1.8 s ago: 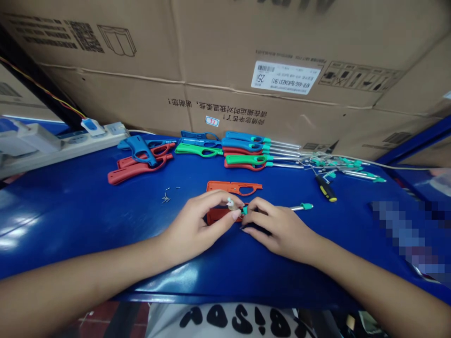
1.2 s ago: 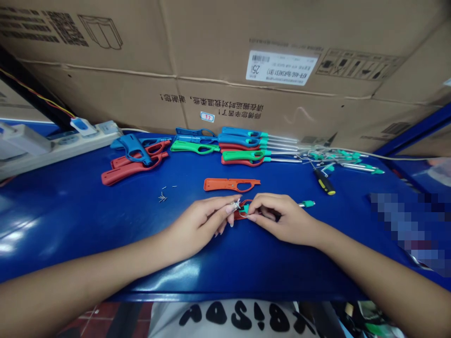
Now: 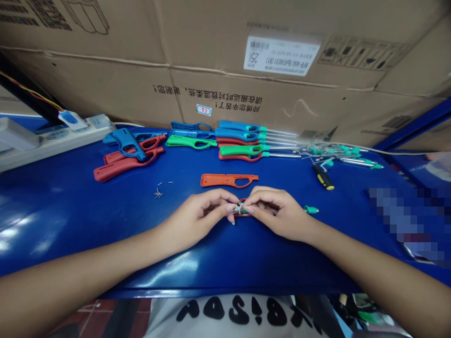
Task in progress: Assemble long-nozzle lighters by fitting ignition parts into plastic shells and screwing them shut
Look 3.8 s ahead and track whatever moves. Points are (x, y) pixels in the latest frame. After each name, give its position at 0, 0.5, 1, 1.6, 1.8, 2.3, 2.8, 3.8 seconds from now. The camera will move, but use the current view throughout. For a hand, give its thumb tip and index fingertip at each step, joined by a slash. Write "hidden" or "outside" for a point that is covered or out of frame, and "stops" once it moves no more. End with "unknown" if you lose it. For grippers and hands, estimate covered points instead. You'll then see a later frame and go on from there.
left hand: (235, 206)/(241, 207) (234, 206)/(237, 200) (238, 206)/(241, 202) (239, 211)/(240, 217) (240, 214)/(243, 217) (236, 210)/(244, 211) (230, 208)/(234, 205) (231, 211)/(237, 207)
right hand: (247, 208)/(244, 212) (245, 208)/(246, 214) (244, 209)/(246, 218) (249, 199)/(250, 206) (249, 202)/(250, 209) (250, 199)/(249, 206) (253, 193)/(251, 199) (252, 195)/(250, 201)

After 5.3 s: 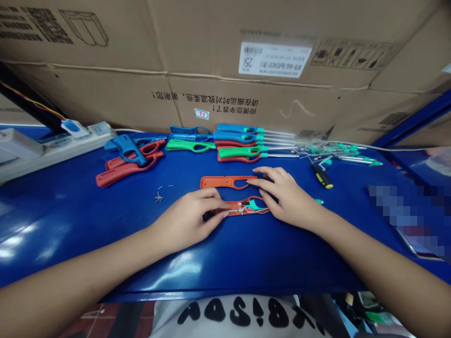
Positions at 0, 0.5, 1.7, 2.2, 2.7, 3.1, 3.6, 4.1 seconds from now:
orange shell cover half: (228, 182) (244, 180) stops
left hand: (227, 213)/(234, 211) (227, 214)/(234, 210) (235, 230)/(252, 210) (235, 230)/(251, 212) stops
right hand: (262, 191)/(247, 183) (264, 192)/(263, 190) (261, 210)/(250, 209) (261, 210)/(250, 213) (259, 213)/(256, 216) (262, 212)/(255, 213) (263, 211)/(261, 212) (266, 211)/(266, 214)

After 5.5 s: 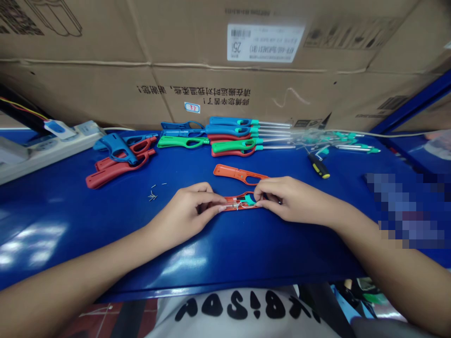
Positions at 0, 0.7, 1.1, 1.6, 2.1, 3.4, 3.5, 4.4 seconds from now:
orange shell cover half: (239, 174) (239, 174) (239, 174) (239, 174) (239, 174) (242, 199) stops
left hand: (222, 206)/(231, 202) (220, 206)/(233, 202) (220, 206)/(234, 202) (221, 207)/(234, 203) (218, 205)/(228, 203) (219, 204)/(232, 191) stops
right hand: (259, 203)/(260, 206) (258, 208)/(245, 204) (253, 213)/(239, 207) (252, 212)/(238, 207) (258, 199)/(246, 196) (262, 204)/(245, 194) (265, 204)/(246, 195) (267, 202)/(244, 197)

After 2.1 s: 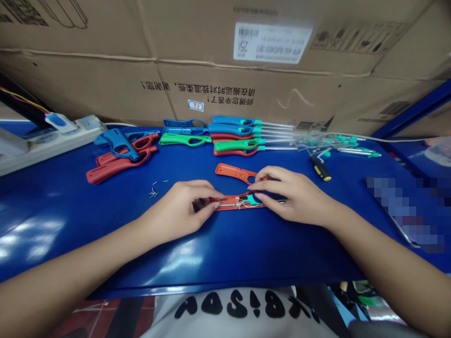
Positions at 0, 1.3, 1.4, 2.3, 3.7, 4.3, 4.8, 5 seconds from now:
orange shell cover half: (240, 174) (244, 199) (244, 199) (244, 201) (240, 198) stops
left hand: (220, 203)/(230, 203) (221, 203)/(235, 191) (221, 203)/(234, 191) (227, 209)/(236, 194) (223, 204)/(230, 191) stops
right hand: (260, 200)/(248, 196) (265, 204)/(248, 194) (267, 205)/(248, 194) (269, 203)/(247, 197) (255, 207)/(248, 194) stops

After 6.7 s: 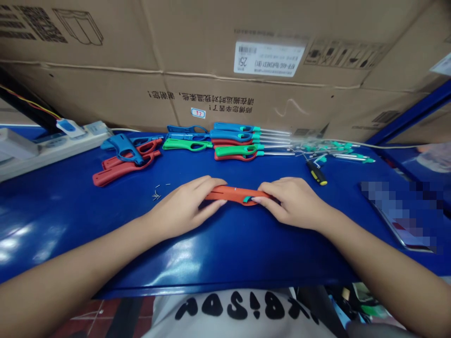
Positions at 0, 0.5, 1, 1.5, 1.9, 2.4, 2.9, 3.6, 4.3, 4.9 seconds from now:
orange lighter body with long nozzle: (237, 194) (232, 203) (233, 205) (230, 189) (237, 194) (234, 196) (234, 195) (235, 203) (233, 208) (245, 211)
orange shell cover half: (237, 197) (232, 203) (233, 205) (230, 189) (237, 194) (234, 196) (234, 195) (235, 203) (233, 207) (245, 210)
black and yellow screwdriver: (317, 174) (317, 174) (317, 174) (317, 174) (317, 174) (317, 174) (317, 174) (317, 174) (322, 159) (328, 142)
left hand: (223, 202)/(226, 188) (228, 213)/(230, 200) (232, 214)/(236, 204) (221, 199)/(224, 194) (223, 205)/(229, 195) (224, 207)/(229, 198) (224, 206)/(229, 197) (223, 215)/(227, 203) (222, 214)/(225, 199) (227, 220)/(235, 205)
right hand: (256, 198)/(259, 198) (253, 212)/(244, 200) (248, 206)/(243, 204) (283, 180)/(280, 166) (267, 191)/(260, 185) (262, 195)/(258, 191) (259, 198)/(255, 191) (262, 198)/(258, 198) (285, 181)/(293, 172) (315, 144)/(317, 146)

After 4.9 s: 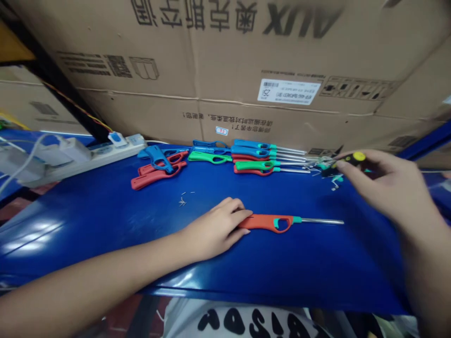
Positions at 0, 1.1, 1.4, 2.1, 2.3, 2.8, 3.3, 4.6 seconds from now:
orange lighter body with long nozzle: (265, 223) (266, 217) (268, 214) (269, 213) (269, 213) (270, 213) (267, 214) (264, 215)
orange shell cover half: (265, 222) (266, 216) (268, 213) (269, 212) (269, 212) (270, 212) (267, 213) (264, 214)
black and yellow screwdriver: (345, 163) (290, 172) (292, 176) (290, 181) (293, 180) (292, 181) (293, 182) (287, 182)
small screw: hidden (243, 207) (249, 207) (246, 214) (248, 214) (249, 214) (247, 215) (255, 214)
left hand: (248, 230)/(255, 216) (252, 229)/(257, 211) (254, 225)/(256, 204) (249, 219)/(251, 218) (249, 219)/(252, 219) (248, 218)/(252, 220) (249, 219)/(250, 221) (251, 227)/(259, 208)
right hand: (333, 164)/(334, 166) (303, 155)/(289, 165) (304, 160)/(292, 170) (304, 165)/(291, 173) (307, 164)/(294, 172) (304, 166)/(293, 174) (287, 193)/(288, 165) (271, 204)/(293, 160)

